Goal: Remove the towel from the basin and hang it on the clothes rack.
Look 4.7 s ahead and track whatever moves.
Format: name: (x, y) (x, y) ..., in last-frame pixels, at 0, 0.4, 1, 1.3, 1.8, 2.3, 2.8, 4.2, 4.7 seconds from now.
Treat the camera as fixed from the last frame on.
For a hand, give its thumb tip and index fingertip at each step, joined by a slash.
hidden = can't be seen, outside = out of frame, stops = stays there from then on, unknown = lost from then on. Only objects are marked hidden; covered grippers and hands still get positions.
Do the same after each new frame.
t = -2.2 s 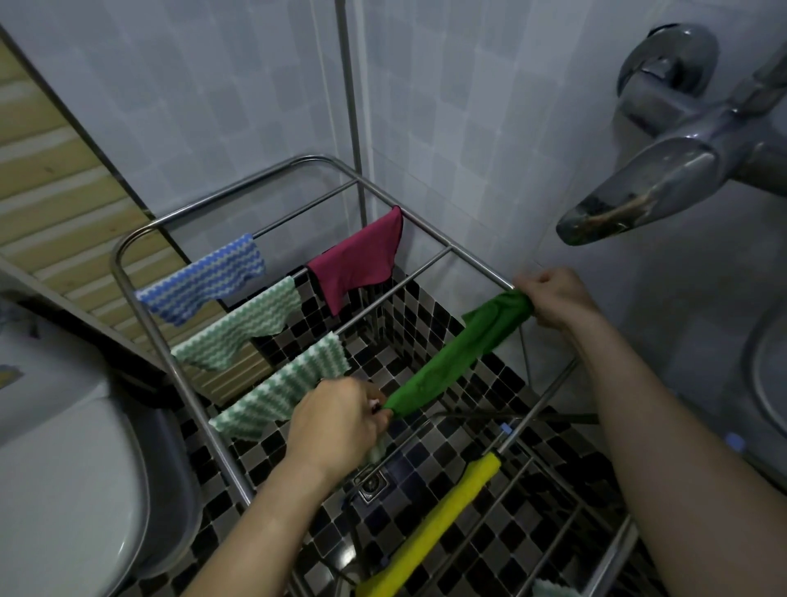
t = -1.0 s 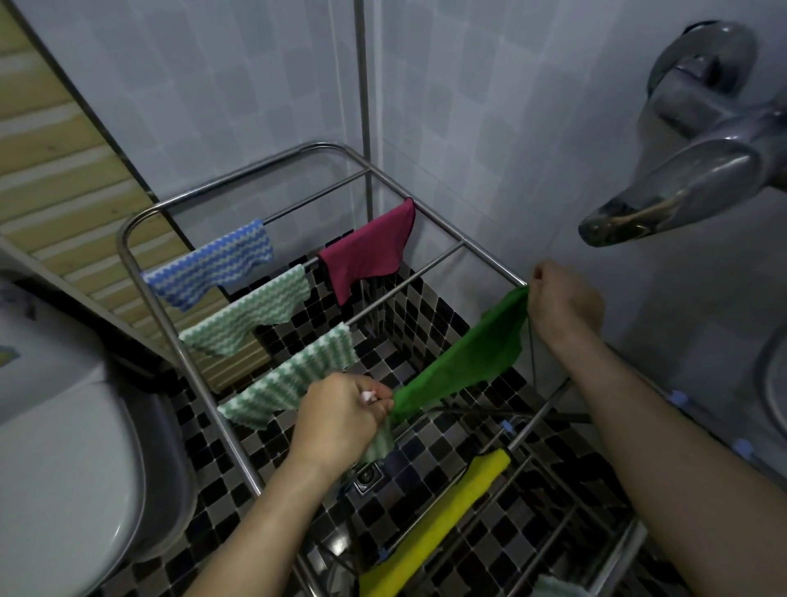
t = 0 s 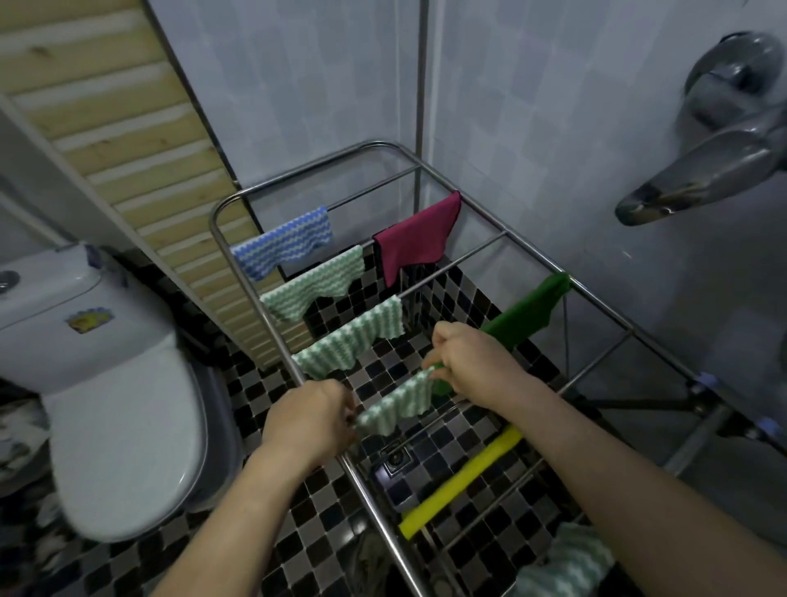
pink zigzag towel: (351, 393) (328, 398) (401, 389) (417, 372) (539, 406) (567, 400) (608, 405) (558, 385) (583, 348)
left hand: (358, 423)/(354, 412) (332, 355)/(340, 363) (368, 368)/(374, 349) (357, 361)/(366, 349) (525, 362)/(537, 371) (590, 384)/(568, 383) (637, 415)/(594, 434) (552, 404)/(553, 396) (473, 479)/(465, 442)
right hand: (431, 377)/(432, 365) (415, 367)/(410, 331) (430, 376)/(409, 370) (488, 364)/(473, 363) (537, 359)/(535, 365) (643, 401)/(646, 386) (709, 401)/(720, 401) (631, 334)/(616, 358) (543, 408)/(535, 401)

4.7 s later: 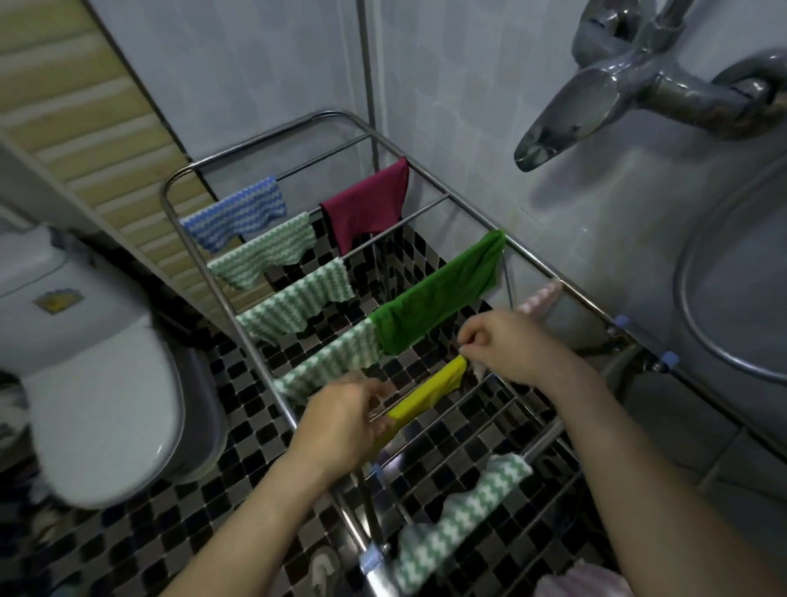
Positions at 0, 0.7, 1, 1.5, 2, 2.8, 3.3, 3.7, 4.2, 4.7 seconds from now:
left hand: (396, 416)/(393, 386) (296, 482)/(313, 462) outside outside outside outside outside unknown
right hand: (461, 350)/(457, 345) (379, 414)/(372, 384) (166, 586)/(169, 581) outside outside outside outside unknown

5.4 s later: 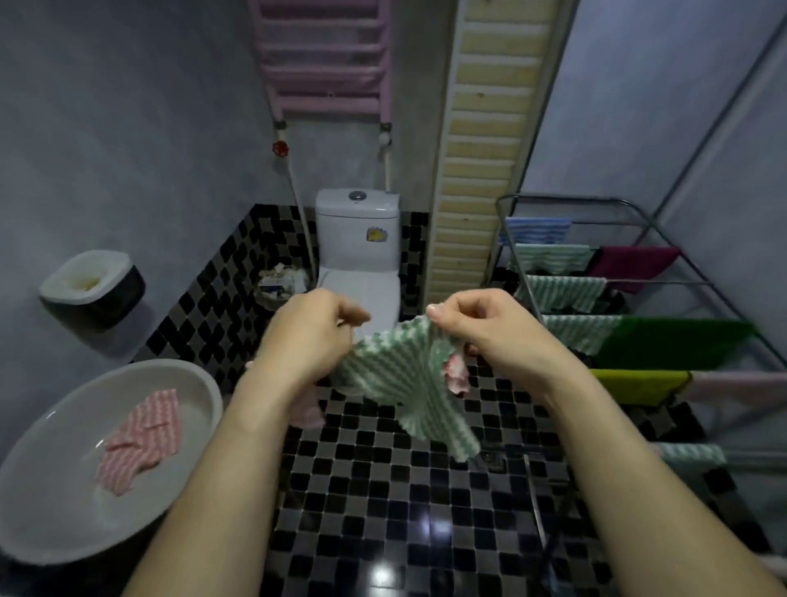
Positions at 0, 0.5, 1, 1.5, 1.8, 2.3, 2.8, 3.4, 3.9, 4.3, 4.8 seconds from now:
green zigzag towel: (406, 379) (551, 351) (558, 318) (718, 351) outside outside outside outside outside outside outside
pink zigzag towel: (305, 410) (490, 374) (500, 318) (614, 336) (680, 398) (750, 481) (695, 457) (688, 470) (696, 470) (751, 449) outside
pink zigzag towel: (456, 373) (593, 379) (600, 384) outside outside outside outside outside outside outside outside
left hand: (352, 323)/(376, 317) (561, 303)/(553, 307) (589, 270)/(590, 282) (727, 287)/(732, 297) outside outside (743, 407)/(744, 422) (763, 455)/(746, 453) (772, 451)/(755, 451) (781, 425)/outside outside
right hand: (423, 306)/(442, 338) (571, 331)/(560, 323) (558, 325)/(561, 335) (785, 401)/outside outside outside outside outside outside outside outside

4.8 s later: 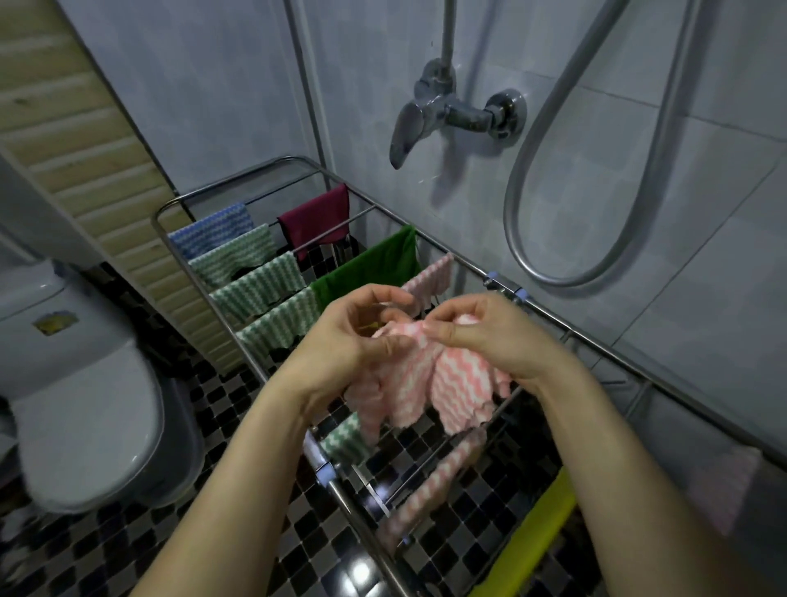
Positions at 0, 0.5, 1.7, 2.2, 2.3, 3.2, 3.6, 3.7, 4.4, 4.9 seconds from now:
pink zigzag towel: (393, 375) (447, 380) (488, 372) (515, 372) (517, 384) (524, 380) (557, 350) stops
pink zigzag towel: (467, 385) (569, 461) (567, 369) (567, 406) (560, 396) (584, 384) (561, 415) (553, 423) (448, 475) (279, 474)
left hand: (409, 342)/(414, 307) (366, 367)/(376, 371) (469, 370)/(463, 355) (515, 395)/(512, 392) (518, 395)/(516, 392) (525, 395)/(522, 371) (532, 416)/(536, 400) (528, 428)/(526, 414) (453, 391)/(457, 435) (250, 469)/(253, 441)
right hand: (419, 330)/(419, 328) (497, 392)/(503, 394) (572, 330)/(573, 310) (553, 347)/(552, 367) (552, 342)/(548, 362) (578, 337)/(568, 344) (549, 356)/(543, 375) (545, 362)/(537, 380) (468, 410)/(447, 378) (271, 387)/(254, 399)

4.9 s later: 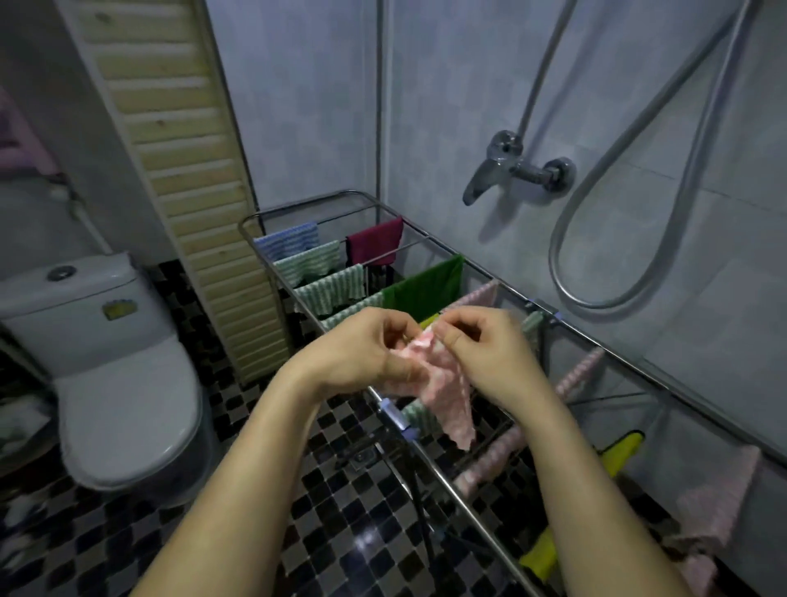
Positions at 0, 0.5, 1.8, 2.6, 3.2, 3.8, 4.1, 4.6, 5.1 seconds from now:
pink zigzag towel: (443, 382) (336, 315) (413, 255) (403, 262) (396, 266) (386, 269) (406, 254) stops
left hand: (427, 374)/(425, 358) (293, 244)/(305, 269) (373, 250)/(395, 238) (377, 253)/(377, 256) (377, 251)/(377, 255) (361, 254)/(365, 253) (327, 270)/(332, 269) (212, 309)/(227, 305) outside
right hand: (436, 325)/(426, 331) (373, 241)/(357, 241) (422, 221)/(420, 222) (415, 240)/(415, 243) (408, 245)/(405, 244) (399, 248)/(395, 238) (373, 246)/(370, 248) (271, 264)/(261, 271) outside

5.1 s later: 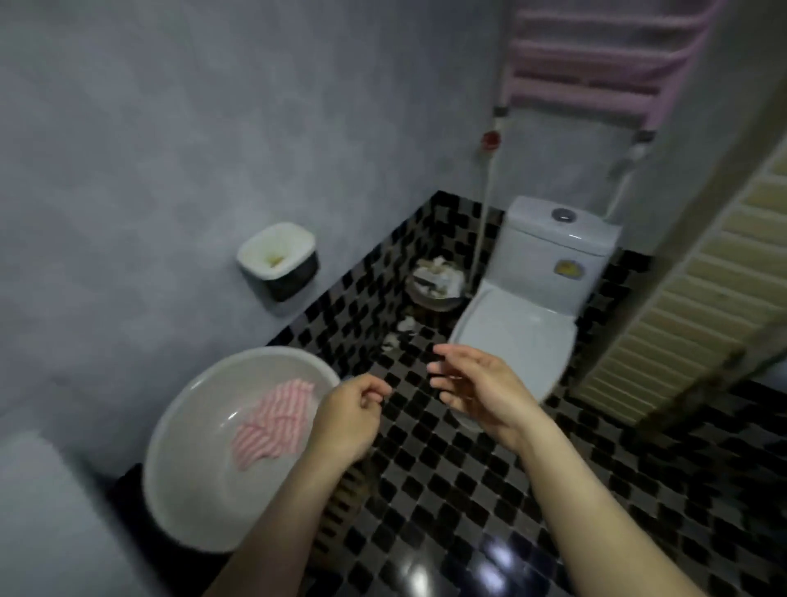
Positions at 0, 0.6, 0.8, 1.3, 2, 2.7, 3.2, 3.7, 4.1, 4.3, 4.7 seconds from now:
pink zigzag towel: (274, 422) (274, 422) (272, 417) (270, 426) (261, 388) (351, 394) (688, 392) outside outside outside outside
left hand: (368, 395)/(392, 392) (264, 460)/(275, 434) (282, 457)/(283, 429) (234, 448)/(238, 431) (252, 363)/(250, 374) (334, 366)/(336, 361) (684, 306)/(700, 306) outside outside outside outside
right hand: (445, 351)/(430, 351) (279, 406)/(280, 387) (287, 402)/(278, 387) (274, 403)/(270, 393) (257, 346)/(250, 349) (387, 379)/(370, 377) outside/(754, 374) outside outside outside outside

